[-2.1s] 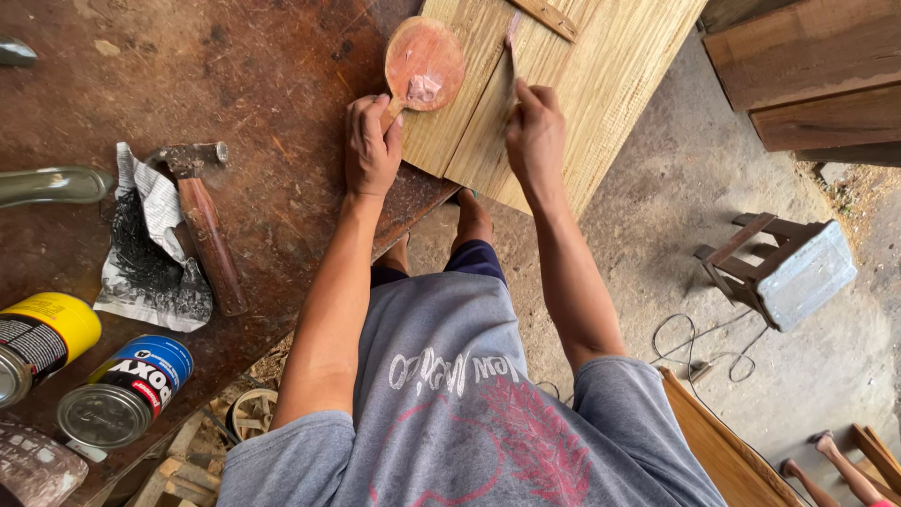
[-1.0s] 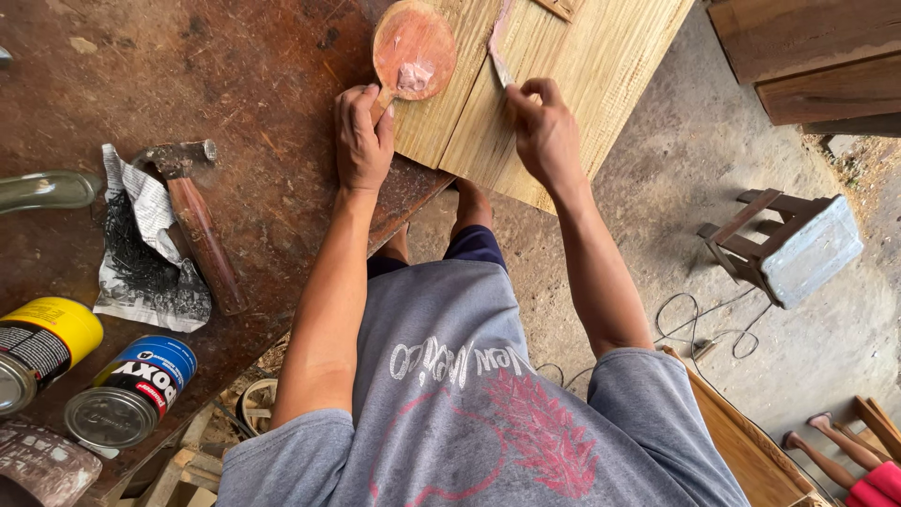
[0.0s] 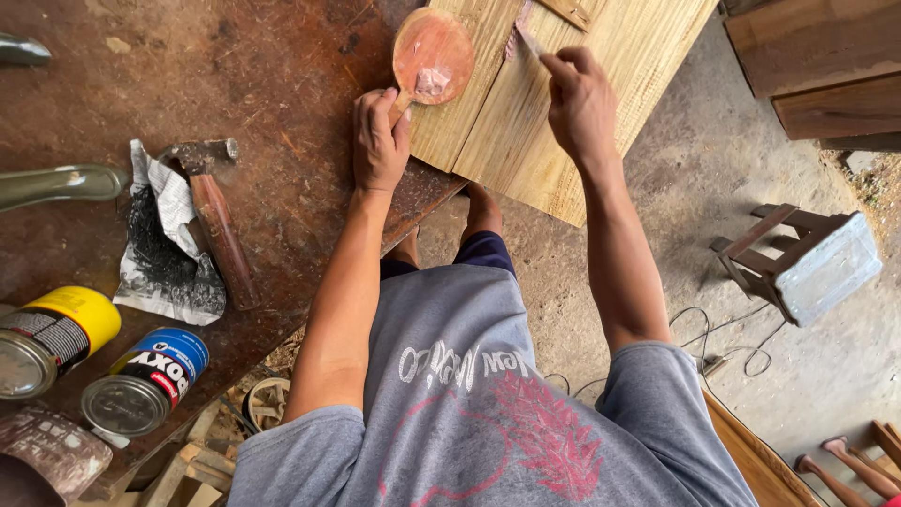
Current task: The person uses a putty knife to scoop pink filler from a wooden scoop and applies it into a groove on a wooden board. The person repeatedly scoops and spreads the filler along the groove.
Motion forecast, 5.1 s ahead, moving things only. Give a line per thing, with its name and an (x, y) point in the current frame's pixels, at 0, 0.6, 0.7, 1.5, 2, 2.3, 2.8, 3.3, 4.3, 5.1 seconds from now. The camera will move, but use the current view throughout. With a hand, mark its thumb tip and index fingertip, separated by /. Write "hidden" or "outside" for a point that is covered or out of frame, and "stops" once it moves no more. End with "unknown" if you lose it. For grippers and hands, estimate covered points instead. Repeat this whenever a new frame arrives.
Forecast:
narrow metal putty knife: (539, 52) (529, 95) (534, 84) (532, 78) (542, 50) (513, 103) (525, 90) (556, 33) (497, 112) (454, 130)
right hand: (561, 79)/(548, 63) (543, 113)/(530, 100) (547, 107)/(535, 89) (549, 101)/(537, 82) (561, 78)/(548, 58) (528, 131)/(516, 116) (543, 118)/(530, 96) (573, 48)/(562, 38) (518, 128)/(508, 112) (475, 139)/(460, 130)

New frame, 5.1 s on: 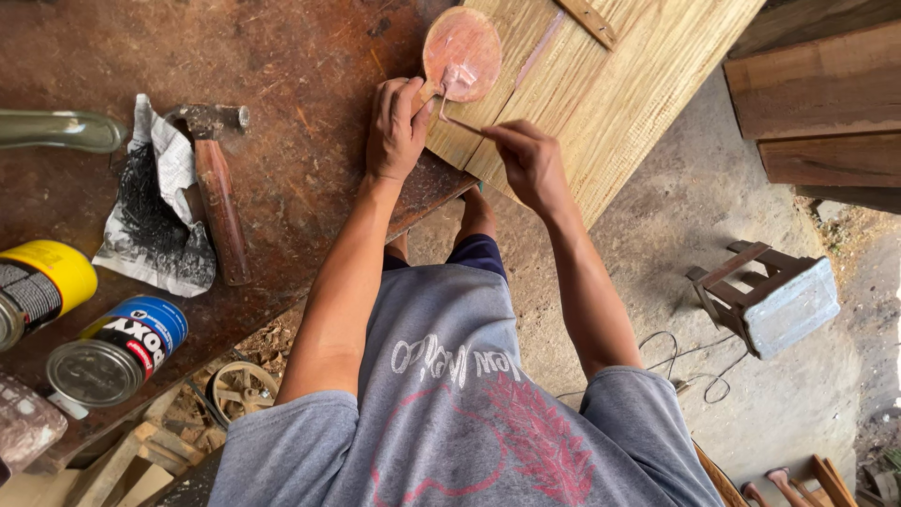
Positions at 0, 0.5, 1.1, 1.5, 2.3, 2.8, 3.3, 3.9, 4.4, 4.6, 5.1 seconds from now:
round wooden paddle with pink filler: (460, 56) (464, 55) (461, 55) (463, 50) (464, 56) (462, 49) (460, 49) (465, 49) (465, 53) (464, 47) (403, 133)
narrow metal putty knife: (476, 131) (526, 112) (536, 107) (553, 89) (538, 106) (545, 96) (548, 92) (552, 84) (567, 95) (538, 121) (589, 92)
left hand: (430, 103)/(418, 78) (430, 99)/(420, 75) (430, 98)/(419, 74) (427, 99)/(419, 72) (431, 94)/(421, 73) (430, 93)/(420, 69) (430, 94)/(418, 71) (431, 98)/(421, 72) (434, 95)/(422, 72) (433, 91)/(420, 69) (391, 187)/(374, 175)
right hand: (496, 142)/(482, 132) (524, 146)/(527, 121) (550, 130)/(542, 113) (565, 117)/(557, 96) (553, 139)/(542, 117) (562, 117)/(553, 103) (565, 111)/(553, 95) (570, 110)/(555, 88) (583, 114)/(571, 96) (558, 127)/(543, 114) (611, 103)/(601, 89)

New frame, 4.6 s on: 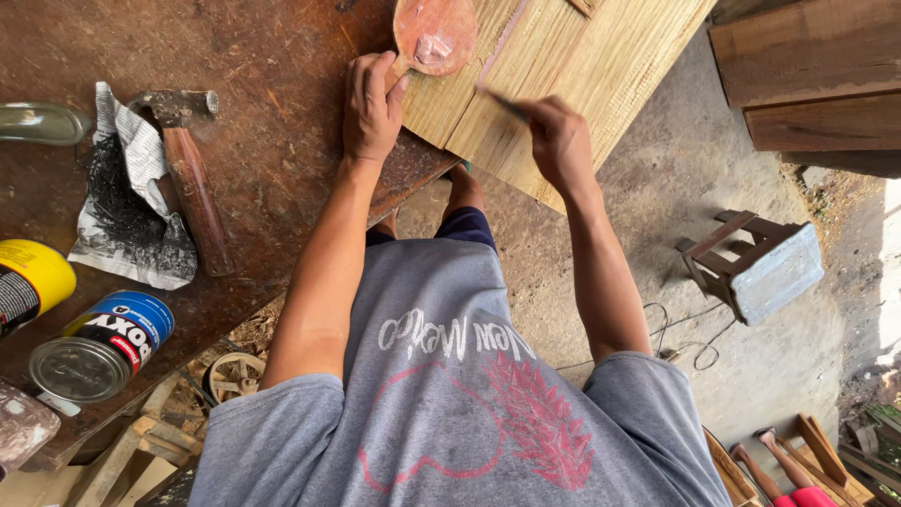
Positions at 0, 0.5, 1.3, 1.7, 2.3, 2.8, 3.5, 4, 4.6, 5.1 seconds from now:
round wooden paddle with pink filler: (435, 31) (375, 121) (446, 222) (441, 250) (445, 234) (451, 222) (450, 214) (446, 211) (445, 195) (425, 179)
narrow metal putty knife: (512, 107) (562, 78) (560, 122) outside outside outside outside outside (397, 10) (473, 156)
left hand: (405, 77)/(391, 54) (365, 177)/(347, 165) (466, 265)/(447, 262) (475, 286)/(458, 286) (484, 263)/(468, 270) (491, 254)/(475, 263) (490, 246)/(473, 258) (485, 244)/(468, 256) (483, 226)/(466, 241) (474, 209)/(451, 225)
right hand: (532, 113)/(517, 100) (583, 88)/(573, 74) (583, 116)/(564, 109) outside outside outside outside outside outside (494, 142)/(473, 163)

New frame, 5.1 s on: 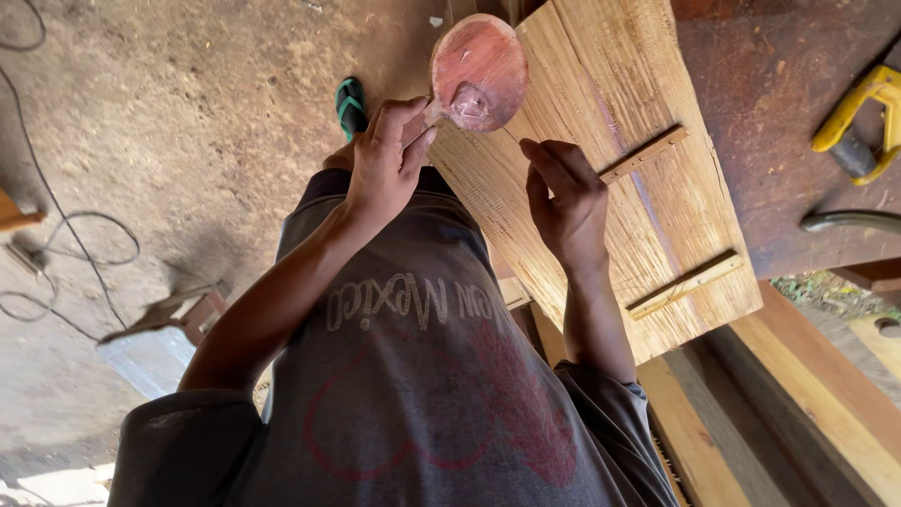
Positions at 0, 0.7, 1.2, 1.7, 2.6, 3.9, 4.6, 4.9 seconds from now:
round wooden paddle with pink filler: (479, 75) (419, 98) (404, 115) (397, 112) (399, 112) (406, 102) stops
narrow metal putty knife: (527, 142) (604, 120) (595, 88) (593, 87) (585, 96) (617, 116) (614, 90) (606, 85)
left hand: (430, 131)/(416, 102) (381, 155)/(366, 133) (369, 171)/(352, 151) (361, 165)/(346, 146) (367, 169)/(349, 149) (369, 159)/(354, 140) stops
right hand: (535, 163)/(525, 143) (618, 131)/(606, 114) (611, 100)/(603, 100) (619, 99)/(607, 98) (600, 108)/(589, 104) (626, 118)/(616, 116) (626, 93)/(614, 97) (625, 93)/(614, 93)

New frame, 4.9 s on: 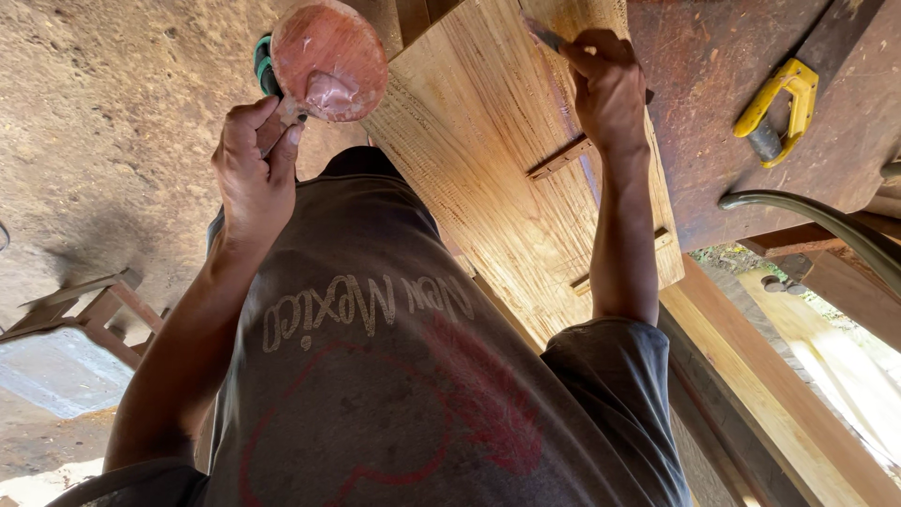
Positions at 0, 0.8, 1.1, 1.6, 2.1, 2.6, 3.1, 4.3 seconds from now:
round wooden paddle with pink filler: (328, 62) (300, 61) (290, 52) (329, 26) outside outside outside outside
narrow metal putty knife: (553, 41) (582, 56) (585, 67) (520, 123) (446, 117) (439, 122) (296, 40) (384, 112)
left hand: (293, 127)/(270, 106) (269, 130)/(244, 109) (256, 121)/(231, 97) (258, 79)/(243, 42) (228, 25)/outside outside outside outside
right hand: (574, 48)/(563, 49) (611, 32)/(596, 41) (602, 87)/(593, 66) (512, 143)/(519, 128) (449, 154)/(461, 135) (424, 140)/(443, 129) (287, 80)/(306, 56) (358, 118)/(378, 111)

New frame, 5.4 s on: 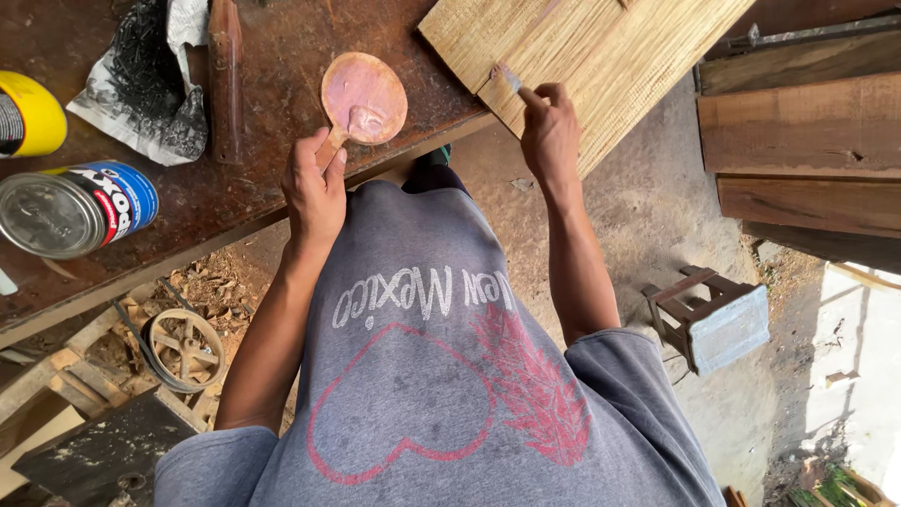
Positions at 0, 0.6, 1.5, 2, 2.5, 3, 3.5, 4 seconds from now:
narrow metal putty knife: (521, 90) (498, 101) (510, 105) (527, 90) (542, 93) (516, 76) (532, 85) (533, 71)
right hand: (532, 109)/(519, 94) (507, 131)/(501, 111) (526, 123)/(513, 106) (536, 110)/(523, 93) (544, 113)/(547, 84) (519, 105)/(519, 82) (545, 101)/(538, 79) (547, 91)/(539, 83)

